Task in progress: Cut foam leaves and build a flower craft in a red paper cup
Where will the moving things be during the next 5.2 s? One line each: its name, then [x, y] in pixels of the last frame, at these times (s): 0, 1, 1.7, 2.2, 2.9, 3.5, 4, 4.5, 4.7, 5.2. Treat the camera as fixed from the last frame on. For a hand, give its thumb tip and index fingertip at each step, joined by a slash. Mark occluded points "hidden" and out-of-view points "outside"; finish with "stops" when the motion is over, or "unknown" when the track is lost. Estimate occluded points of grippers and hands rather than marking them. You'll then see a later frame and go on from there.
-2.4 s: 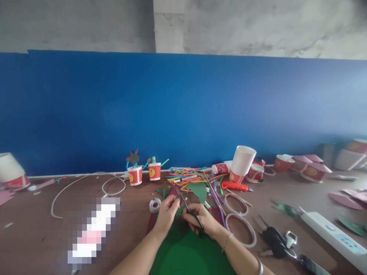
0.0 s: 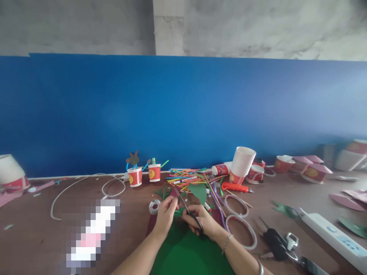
left hand: [177, 198]/[177, 209] [178, 199]/[177, 209] [178, 199]/[176, 210] [178, 199]/[176, 209] [178, 199]/[177, 198] [179, 198]/[179, 201] stops

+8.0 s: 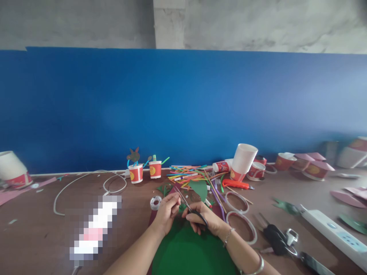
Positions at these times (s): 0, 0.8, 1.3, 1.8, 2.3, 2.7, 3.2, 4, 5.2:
black-handled scissors: [190, 209] [200, 202] [197, 201] [195, 201] [198, 200] [190, 206] stops
small brown foam piece: [181, 198] [178, 195] [175, 192] [187, 196] [187, 199] [181, 197] stops
left hand: [180, 195]/[180, 202] [176, 193]/[176, 196] [166, 190]/[175, 187] [184, 204]/[183, 188] [186, 200]/[186, 202] [180, 196]/[179, 200] [179, 196]/[178, 200] [178, 196]/[178, 201] [176, 195]/[176, 199]
right hand: [186, 217]/[184, 218] [199, 202]/[190, 206] [190, 203]/[188, 200] [186, 204]/[190, 193] [188, 201]/[192, 195] [183, 212]/[183, 212] [185, 215]/[183, 216] stops

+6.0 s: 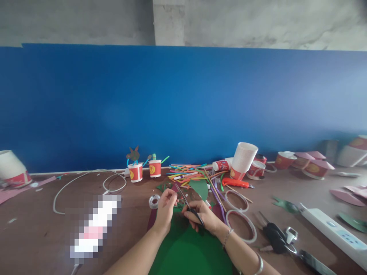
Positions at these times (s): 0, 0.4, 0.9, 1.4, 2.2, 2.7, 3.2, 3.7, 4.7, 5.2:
black-handled scissors: [189, 207] [189, 207] [189, 207] [189, 208] [199, 202] [197, 198] [195, 197] [185, 202] [185, 198] [187, 198]
small brown foam piece: [178, 195] [179, 195] [178, 194] [177, 194] [187, 205] [180, 198] [175, 197] hidden hidden hidden
small clear tape roll: [154, 202] [154, 202] [154, 202] [154, 202] [154, 202] [154, 202] [154, 201] [164, 203] stops
red paper cup with green straws: [155, 168] [155, 168] [155, 168] [155, 168] [155, 168] [155, 168] [155, 168] [155, 168] [162, 165] [183, 190]
left hand: [176, 193]/[176, 197] [176, 194]/[176, 197] [176, 193]/[175, 197] [176, 193]/[175, 197] [181, 208]/[186, 210] [169, 204]/[177, 195] [157, 203]/[154, 190] [166, 207]/[167, 192] [162, 160]/[161, 161] [185, 186]/[182, 194]
right hand: [183, 212]/[183, 216] [182, 212]/[183, 216] [183, 213]/[184, 217] [184, 214]/[185, 218] [191, 198]/[190, 198] [191, 198]/[196, 194] [192, 200]/[196, 193] [191, 206]/[190, 204] [194, 204]/[190, 203] [192, 201]/[190, 191]

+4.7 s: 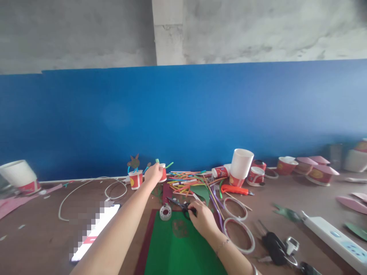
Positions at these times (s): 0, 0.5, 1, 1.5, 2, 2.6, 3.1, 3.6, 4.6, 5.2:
red paper cup with green straws: [162, 173] [180, 197] [179, 200] [169, 200] [170, 201] [169, 197] [170, 196] [163, 192] stops
round brown foam cutout: [180, 228] [180, 228] [180, 228] [181, 227] [183, 232] [190, 208] [186, 208] [188, 209] [185, 215] [178, 207]
white double-sided tape ring: [235, 209] [235, 209] [235, 209] [235, 209] [235, 209] [235, 209] [235, 209] [235, 209] hidden [218, 178]
larger white tape ring: [239, 235] [239, 235] [239, 235] [239, 235] [239, 235] [239, 235] [239, 235] [239, 235] hidden [206, 192]
purple straw: [217, 211] [217, 211] [217, 211] [217, 211] [217, 211] [217, 211] [217, 211] [217, 211] hidden [221, 224]
left hand: [162, 168]/[161, 168] [182, 193]/[179, 201] [185, 202]/[171, 181] [175, 202]/[164, 185] [175, 201]/[167, 188] [179, 201]/[170, 188] [175, 205]/[174, 192] [184, 217]/[188, 204] [186, 218]/[194, 214] [186, 216]/[190, 214]
right hand: [193, 212]/[188, 212] [190, 209]/[188, 199] [183, 212]/[183, 200] [181, 238]/[181, 224] [181, 223]/[193, 229] [194, 200]/[195, 208] [191, 207]/[189, 207] [194, 215]/[190, 208] unknown

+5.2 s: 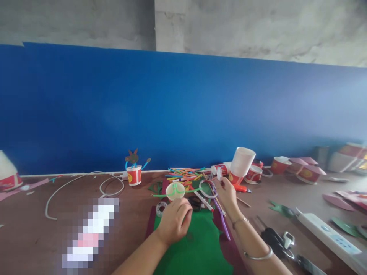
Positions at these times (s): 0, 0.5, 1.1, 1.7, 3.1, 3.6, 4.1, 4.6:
round brown foam cutout: [182, 204] [176, 199] [178, 201] [175, 200] hidden hidden hidden hidden
white double-sided tape ring: [220, 176] [204, 186] [196, 188] [191, 193] [185, 199] [188, 199] [190, 194] [192, 193]
purple straw: [222, 221] [218, 213] stops
left hand: [189, 213]/[193, 211] [178, 199]/[180, 194] [179, 203]/[183, 194] [177, 201]/[177, 187] [178, 199]/[182, 198] [180, 200]/[181, 191] [180, 202]/[183, 189] [182, 207]/[192, 197]
right hand: [216, 179]/[214, 182] [201, 193]/[198, 193] [194, 202]/[189, 196] [188, 207]/[186, 210] [191, 209]/[186, 206] [191, 209]/[188, 213] stops

